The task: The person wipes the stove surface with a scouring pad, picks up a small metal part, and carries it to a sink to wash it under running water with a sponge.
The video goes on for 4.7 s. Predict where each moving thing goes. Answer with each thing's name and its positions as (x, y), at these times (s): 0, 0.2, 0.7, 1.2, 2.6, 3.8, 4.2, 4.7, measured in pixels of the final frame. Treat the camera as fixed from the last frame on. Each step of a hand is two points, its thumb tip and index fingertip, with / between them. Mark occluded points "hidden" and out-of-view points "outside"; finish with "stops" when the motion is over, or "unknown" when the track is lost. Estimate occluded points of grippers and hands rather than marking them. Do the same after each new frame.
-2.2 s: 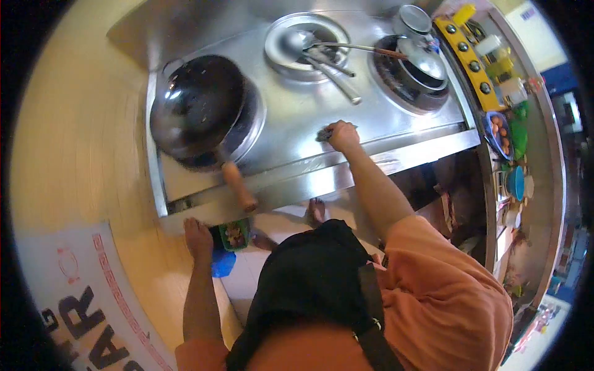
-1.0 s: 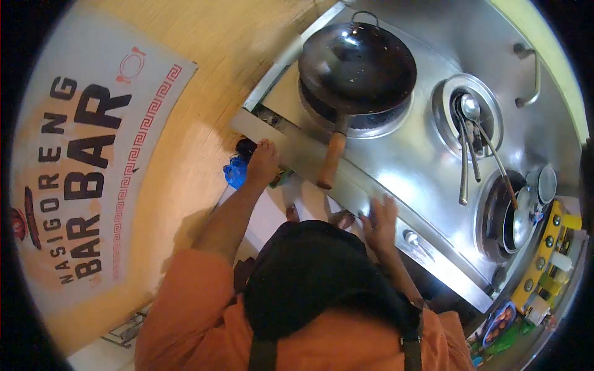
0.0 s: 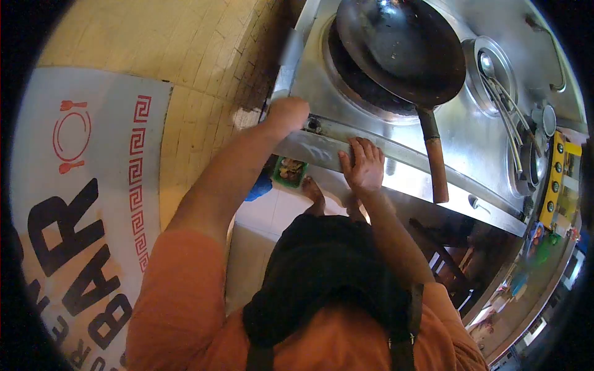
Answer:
small metal drain strainer: (314, 123) (314, 123) (314, 123) (314, 123) (317, 123) (339, 113) (334, 167) (285, 171)
left hand: (296, 114)/(295, 113) (299, 112)/(298, 113) (295, 117)/(295, 113) (297, 112)/(296, 111) (306, 115)/(307, 111) (323, 100)/(327, 94) (269, 137)/(276, 125) (283, 242)/(287, 237)
right hand: (345, 151)/(353, 137) (345, 150)/(355, 136) (348, 150)/(358, 137) (350, 149)/(360, 137) (327, 132)/(321, 129) (333, 119)/(341, 102) (328, 175)/(333, 154) (283, 177)/(285, 165)

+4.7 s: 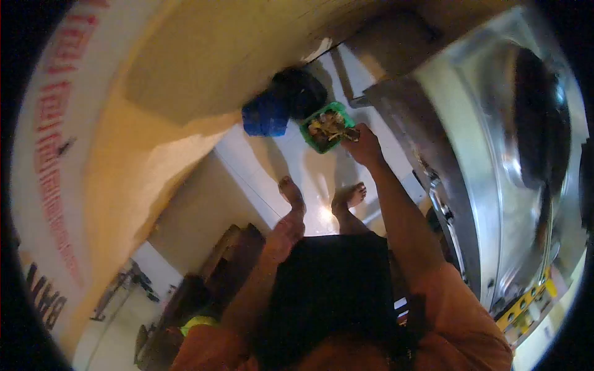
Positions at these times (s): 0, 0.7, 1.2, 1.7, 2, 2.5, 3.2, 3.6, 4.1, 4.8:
small metal drain strainer: (351, 134) (334, 125) (326, 130) (336, 136) (337, 130) (341, 128) (338, 137) (342, 133) (357, 148) (352, 170)
left hand: (285, 223)/(291, 216) (303, 210)/(310, 206) (304, 212)/(310, 207) (307, 217)/(312, 211) (306, 216)/(311, 212) (310, 218)/(314, 212) (309, 218)/(313, 212) (312, 218)/(316, 212) (312, 219)/(318, 214) (258, 243)/(263, 232)
right hand: (342, 139)/(352, 127) (336, 132)/(333, 127) (324, 130)/(327, 124) (329, 133)/(336, 131) (333, 133)/(342, 128) (338, 137)/(345, 130) (331, 132)/(336, 127) (339, 138)/(341, 133) (360, 144)/(361, 146) (351, 154)/(346, 159)

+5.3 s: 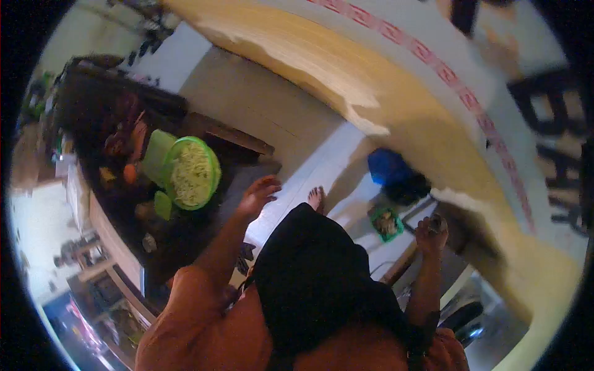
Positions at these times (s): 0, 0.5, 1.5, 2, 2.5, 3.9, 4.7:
small metal drain strainer: (435, 224) (273, 33) (124, 13) outside outside outside outside
left hand: (273, 186)/(274, 176) (195, 89)/(198, 82) (129, 81)/(131, 84) (117, 63)/(119, 66) (128, 23)/(129, 25) outside unknown
right hand: (443, 218)/(436, 214) (277, 17)/(270, 25) (128, 10)/(126, 12) outside outside outside outside

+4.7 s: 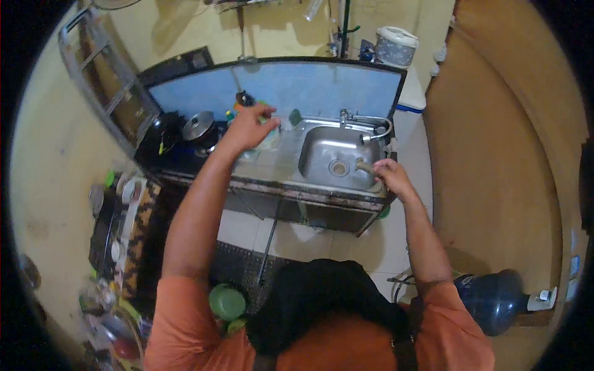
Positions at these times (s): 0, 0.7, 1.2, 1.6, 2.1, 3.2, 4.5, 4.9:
small metal drain strainer: (366, 167) (332, 112) (325, 114) (329, 115) (341, 116) stops
left hand: (279, 121)/(274, 111) (335, 41)/(325, 45) (338, 42)/(328, 47) (329, 110)/(325, 110) (344, 122)/(343, 118) (343, 122)/(344, 117) (332, 111)/(331, 114) (334, 110)/(334, 113)
right hand: (376, 166)/(376, 165) (335, 106)/(336, 106) (328, 106)/(331, 109) (334, 115)/(332, 111) (341, 116)/(339, 109) (339, 114)/(337, 111) (340, 111)/(337, 116) (345, 109)/(339, 113)

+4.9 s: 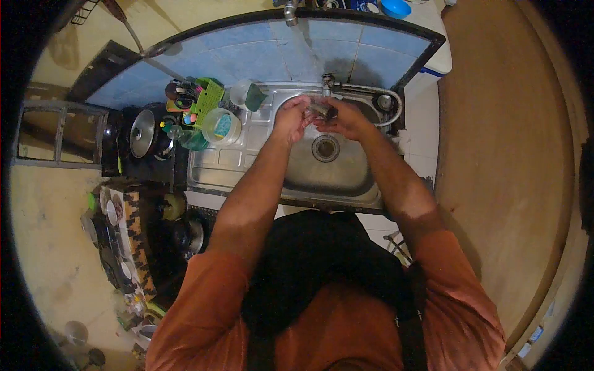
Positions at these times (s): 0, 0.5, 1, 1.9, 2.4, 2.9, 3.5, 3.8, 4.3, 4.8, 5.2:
small metal drain strainer: (321, 110) (314, 110) (314, 107) (312, 106) (317, 110) (311, 112) (316, 110) (313, 110) (314, 118) (308, 130) (304, 138)
left hand: (308, 95)/(310, 97) (311, 103)/(309, 96) (320, 108)/(315, 95) (320, 108)/(314, 104) (323, 107)/(319, 102) (302, 102)/(307, 104) (307, 96)/(306, 96) (301, 99)/(301, 102) (315, 119)/(319, 113) (325, 125)/(324, 125) (306, 144)/(304, 134)
right hand: (326, 98)/(317, 100) (319, 115)/(319, 111) (314, 116)/(316, 96) (317, 117)/(314, 103) (320, 125)/(319, 113) (329, 107)/(320, 105) (327, 113)/(321, 104) (315, 118)/(313, 100) (313, 113)/(315, 103) (299, 7)/outside (271, 3)/outside

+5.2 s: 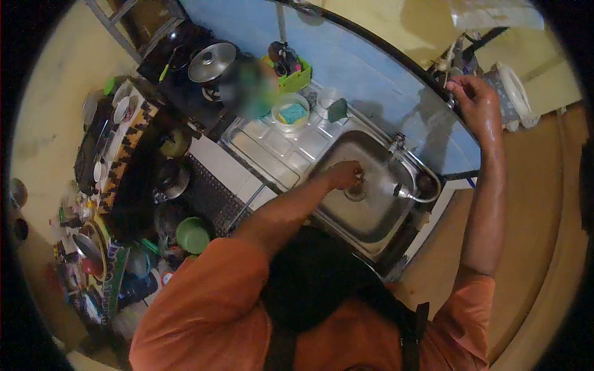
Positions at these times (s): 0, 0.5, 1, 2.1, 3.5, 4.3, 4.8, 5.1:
small metal drain strainer: (358, 173) (319, 169) (293, 176) (337, 144) (371, 168) (361, 154) (378, 161) (373, 163)
yellow and teal sponge: (292, 113) (292, 113) (281, 113) (337, 158) (378, 179) (376, 169) (367, 180) (368, 186)
left hand: (357, 179)/(359, 170) (324, 171)/(320, 168) (298, 174)/(297, 172) (336, 146)/(339, 145) (378, 154)/(376, 154) (366, 159)/(364, 159) (377, 164)/(381, 156) (371, 166)/(375, 163)
right hand: (452, 84)/(456, 78) (299, 104)/(292, 94) (283, 117)/(281, 112) (335, 157)/(350, 142) (392, 150)/(370, 160) (369, 171)/(377, 168) (388, 167)/(370, 163) (382, 167)/(377, 171)

